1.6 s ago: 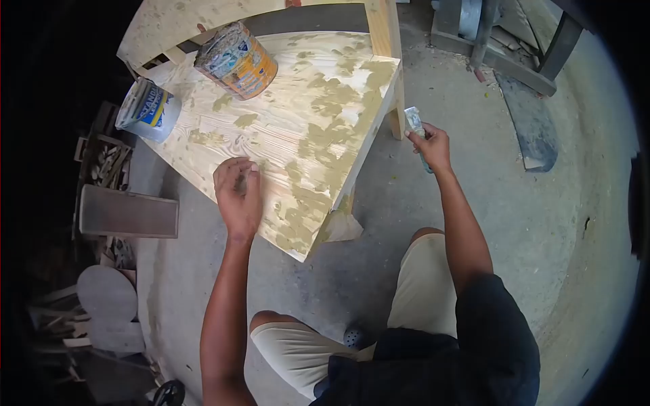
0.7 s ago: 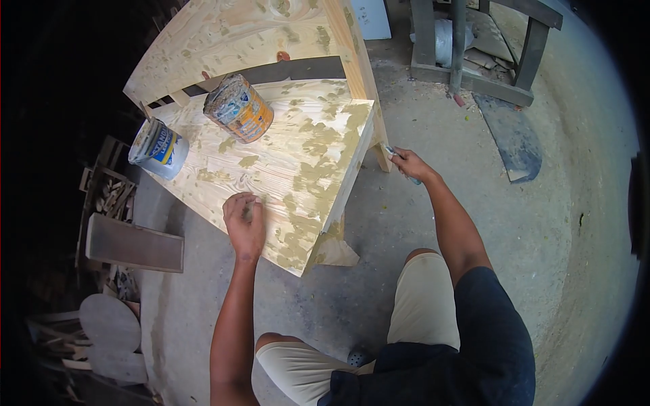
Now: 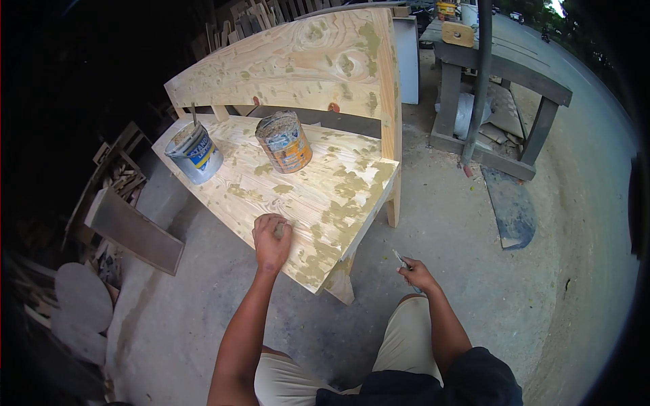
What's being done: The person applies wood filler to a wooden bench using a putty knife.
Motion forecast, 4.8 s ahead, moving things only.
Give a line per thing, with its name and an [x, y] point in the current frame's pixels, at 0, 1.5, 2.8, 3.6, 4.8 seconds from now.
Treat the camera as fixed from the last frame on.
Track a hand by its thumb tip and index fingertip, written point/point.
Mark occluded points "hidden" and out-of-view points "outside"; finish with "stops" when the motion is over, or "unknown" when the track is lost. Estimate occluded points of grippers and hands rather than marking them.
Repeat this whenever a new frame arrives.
green-handled putty knife: [407, 270] [403, 130] [378, 133] [372, 270] [328, 300]
right hand: [397, 270]/[400, 259] [402, 135]/[396, 121] [372, 132]/[375, 134] [369, 259]/[364, 249] [326, 309]/[332, 296]

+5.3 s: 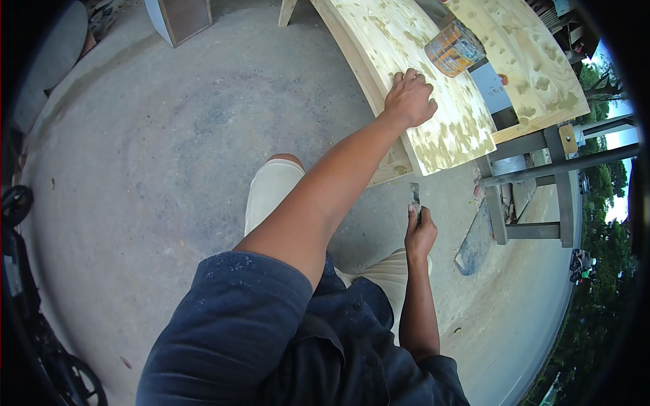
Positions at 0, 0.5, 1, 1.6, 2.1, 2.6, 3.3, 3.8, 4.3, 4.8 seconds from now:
green-handled putty knife: [416, 207] [383, 214] [383, 218] [382, 195] [395, 194] [390, 199] [398, 204] [416, 189] [423, 207] [380, 186]
left hand: [432, 103]/[425, 94] [315, 85]/[311, 75] [205, 186]/[171, 187] unknown
right hand: [411, 208]/[417, 215] [382, 208]/[385, 204] [388, 201]/[379, 215] [390, 179]/[382, 191] [396, 181]/[399, 200] [392, 183]/[389, 198] [401, 186]/[395, 202] [415, 178]/[413, 191] [420, 202]/[418, 213] [387, 177]/[378, 182]

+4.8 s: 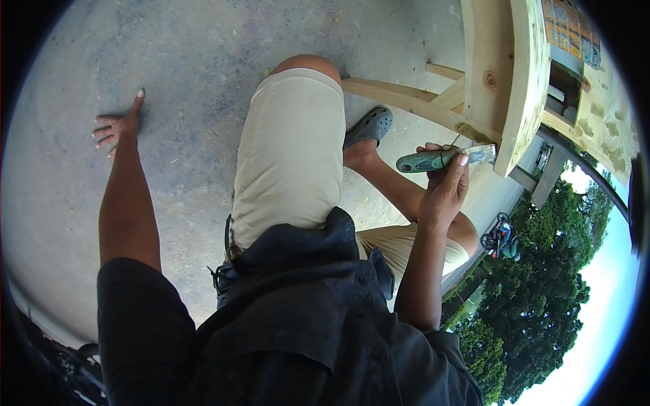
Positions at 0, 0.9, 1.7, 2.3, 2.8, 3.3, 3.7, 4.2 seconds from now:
green-handled putty knife: [448, 158] [440, 167] [465, 180] [469, 171] [462, 175] [462, 178] [481, 167] [480, 169]
right hand: [466, 158]/[443, 146] [446, 159]/[430, 160] [474, 167]/[460, 179] [478, 153]/[463, 168] [468, 166]/[457, 176] [461, 168]/[453, 180] [484, 165]/[472, 170] [487, 164]/[470, 173]

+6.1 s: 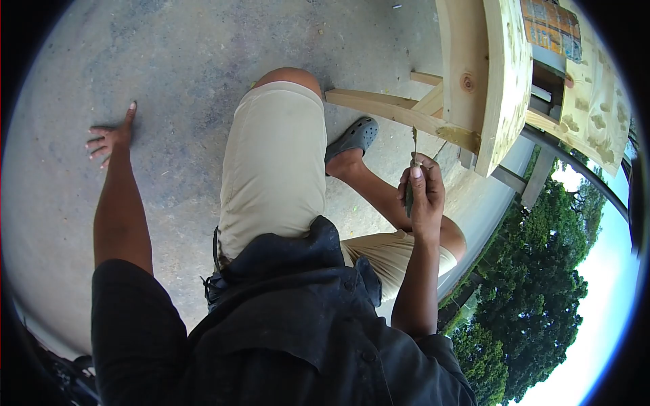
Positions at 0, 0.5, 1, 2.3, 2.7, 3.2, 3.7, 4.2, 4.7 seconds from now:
right hand: [415, 168]/[413, 157] [443, 167]/[416, 157] [437, 170]/[411, 161] [401, 179]/[401, 165] [401, 177]/[401, 163] stops

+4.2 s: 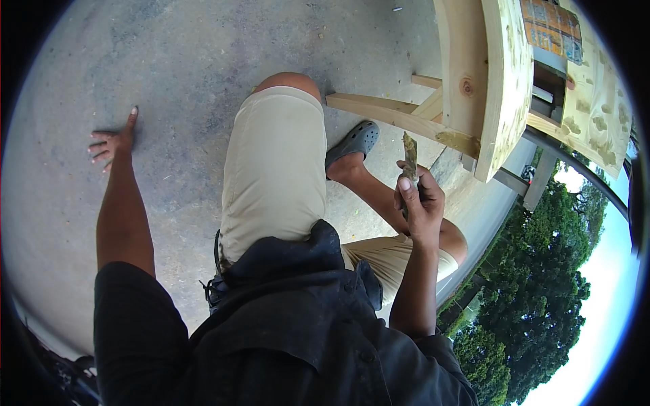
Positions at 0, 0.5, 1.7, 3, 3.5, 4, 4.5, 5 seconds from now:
green-handled putty knife: [409, 175] [410, 174] [410, 174] [432, 176] [428, 166] [410, 163] [425, 145] [430, 140]
right hand: [399, 180]/[400, 165] [399, 179]/[400, 165] [400, 178]/[400, 164] [437, 172]/[423, 166] [426, 163]/[422, 172] [408, 158]/[402, 170] [424, 147]/[414, 155] [428, 141]/[416, 144]

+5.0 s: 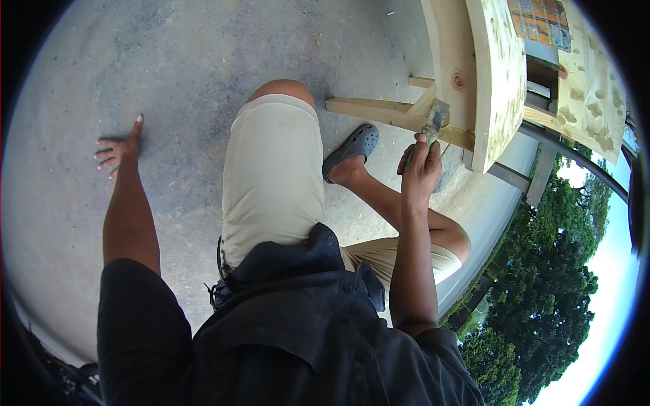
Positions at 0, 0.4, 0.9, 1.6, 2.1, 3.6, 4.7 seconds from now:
green-handled putty knife: [427, 136] [429, 138] [425, 160] [423, 158] [417, 167] [428, 150] [415, 172]
right hand: [424, 136]/[413, 141] [427, 143]/[415, 147] [424, 159]/[415, 164] [422, 160]/[412, 165] [415, 167]/[407, 172] [426, 149]/[419, 157] [414, 174]/[407, 178]

